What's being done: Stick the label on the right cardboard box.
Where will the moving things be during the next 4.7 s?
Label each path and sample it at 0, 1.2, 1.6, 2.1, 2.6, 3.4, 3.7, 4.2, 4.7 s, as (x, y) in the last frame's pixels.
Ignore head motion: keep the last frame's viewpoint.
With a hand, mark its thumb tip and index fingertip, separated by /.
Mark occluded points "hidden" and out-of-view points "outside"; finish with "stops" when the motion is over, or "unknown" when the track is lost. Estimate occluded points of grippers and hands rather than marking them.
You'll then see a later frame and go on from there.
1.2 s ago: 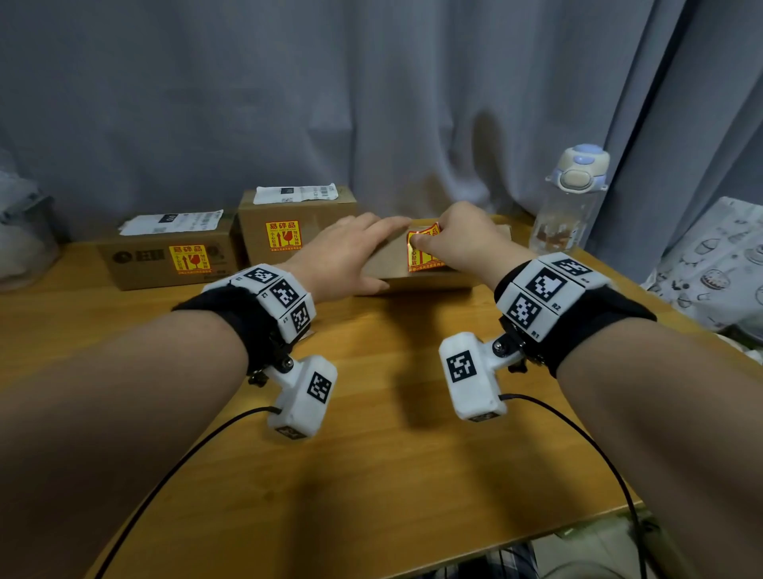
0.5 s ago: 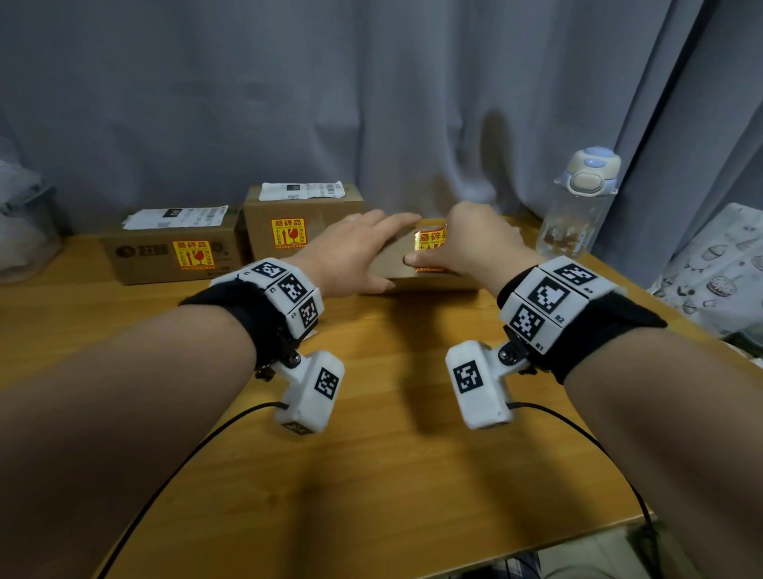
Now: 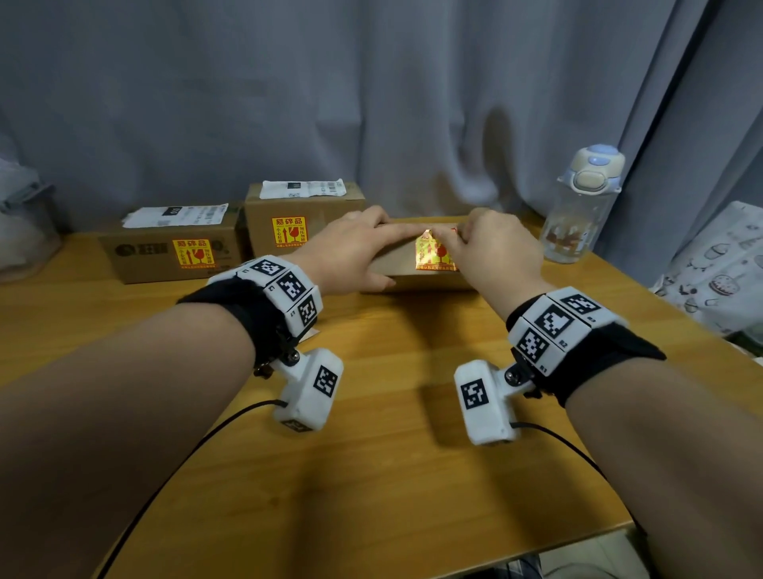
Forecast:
small flat cardboard box: (434, 255) (432, 246) (432, 240) (436, 243) (432, 245) (428, 243) (441, 244) (437, 243) (420, 233)
yellow and red fragile sticker: (435, 251) (430, 224) (430, 220) (431, 221) (429, 226) (428, 224) (438, 237) (434, 262) (423, 251)
left hand: (399, 279)/(425, 217) (401, 250)/(402, 202) (423, 269)/(422, 206) (429, 263)/(431, 221) (417, 254)/(420, 194) (414, 256)/(399, 209) (420, 263)/(415, 207) (330, 219)/(320, 193) (317, 215)/(320, 192)
right hand: (436, 223)/(469, 229) (431, 252)/(435, 193) (438, 253)/(438, 191) (439, 259)/(449, 194) (428, 270)/(424, 195) (425, 264)/(421, 192) (439, 262)/(426, 195) (455, 250)/(427, 233) (439, 238)/(415, 222)

